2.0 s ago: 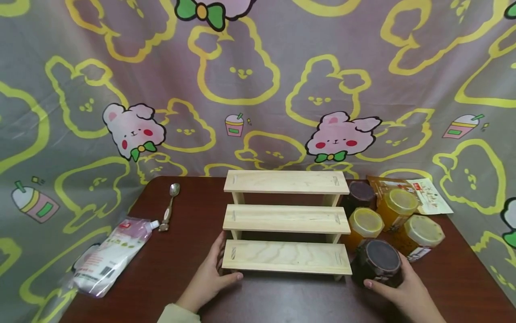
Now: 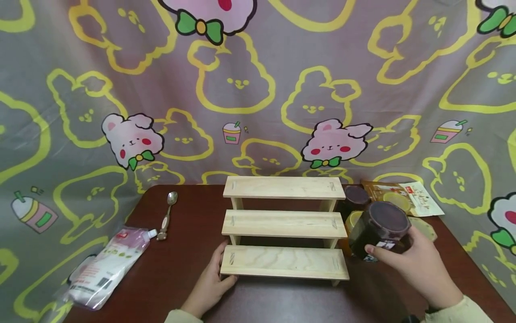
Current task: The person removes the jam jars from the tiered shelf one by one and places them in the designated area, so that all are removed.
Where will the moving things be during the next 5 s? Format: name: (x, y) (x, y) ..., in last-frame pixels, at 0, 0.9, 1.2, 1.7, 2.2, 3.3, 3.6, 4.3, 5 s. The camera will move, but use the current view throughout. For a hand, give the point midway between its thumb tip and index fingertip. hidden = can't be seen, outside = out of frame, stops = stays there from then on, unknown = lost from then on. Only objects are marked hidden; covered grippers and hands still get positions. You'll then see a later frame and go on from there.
dark purple jam jar: (379, 231) (368, 196) (360, 187) (349, 176) (343, 171) (335, 170) (328, 170) (318, 170) (303, 170)
right hand: (373, 231) (362, 194) (356, 185) (346, 174) (341, 169) (333, 167) (326, 169) (315, 168) (300, 169)

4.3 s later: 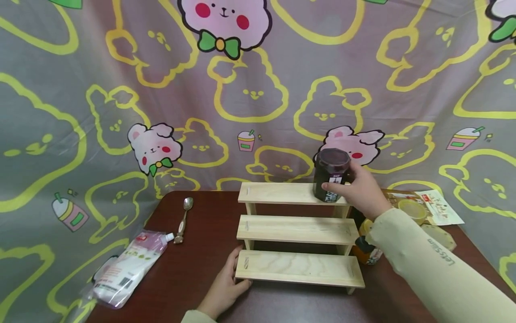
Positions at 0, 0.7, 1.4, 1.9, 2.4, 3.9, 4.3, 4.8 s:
dark purple jam jar: (331, 175) (316, 176) (306, 176) (297, 176) (291, 176) stops
right hand: (327, 173) (312, 174) (302, 176) (294, 176) (288, 175) (300, 176) (307, 181) (317, 188)

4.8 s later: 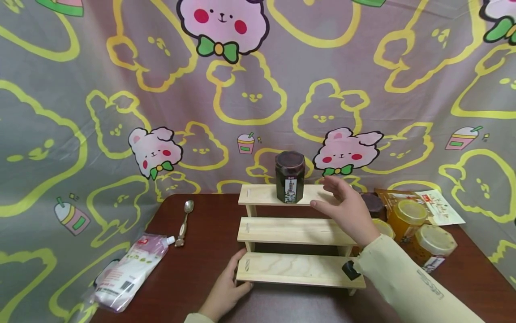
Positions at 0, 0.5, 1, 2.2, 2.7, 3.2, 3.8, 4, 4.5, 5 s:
orange jam jar with yellow lid: (385, 230) (385, 230) (385, 230) (385, 230) (385, 230) (385, 230) (373, 239) (373, 239) (381, 236) (385, 230)
right hand: (317, 189) (326, 193) (340, 198) (373, 217) (385, 221) (378, 233) (370, 243) (370, 244) (377, 238) (381, 231)

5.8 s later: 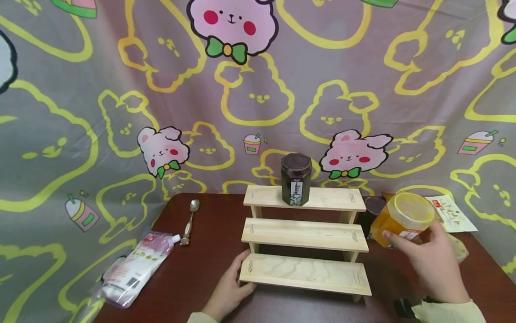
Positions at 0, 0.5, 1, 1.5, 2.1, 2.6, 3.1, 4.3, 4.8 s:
orange jam jar with yellow lid: (401, 221) (399, 203) (383, 193) (373, 190) (360, 183) (350, 180) (344, 179) stops
right hand: (394, 220) (391, 201) (378, 190) (370, 188) (356, 184) (348, 180) (342, 179) (353, 186) (375, 192)

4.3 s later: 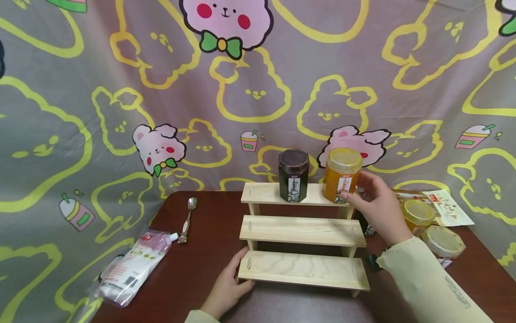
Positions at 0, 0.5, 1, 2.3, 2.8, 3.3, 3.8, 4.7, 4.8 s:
right hand: (350, 182) (373, 188) (395, 201) (452, 231) (452, 239) (438, 238) (433, 246) stops

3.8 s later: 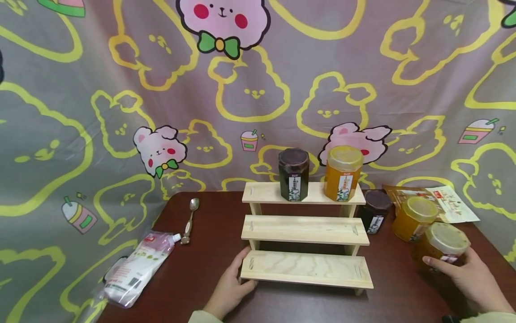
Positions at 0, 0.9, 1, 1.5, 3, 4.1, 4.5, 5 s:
amber jam jar with pale lid: (439, 247) (443, 245) (442, 244) (430, 240) (389, 228) (368, 226) (361, 222) (355, 220)
right hand: (437, 243) (438, 241) (436, 240) (425, 238) (386, 224) (363, 221) (358, 219) (354, 217)

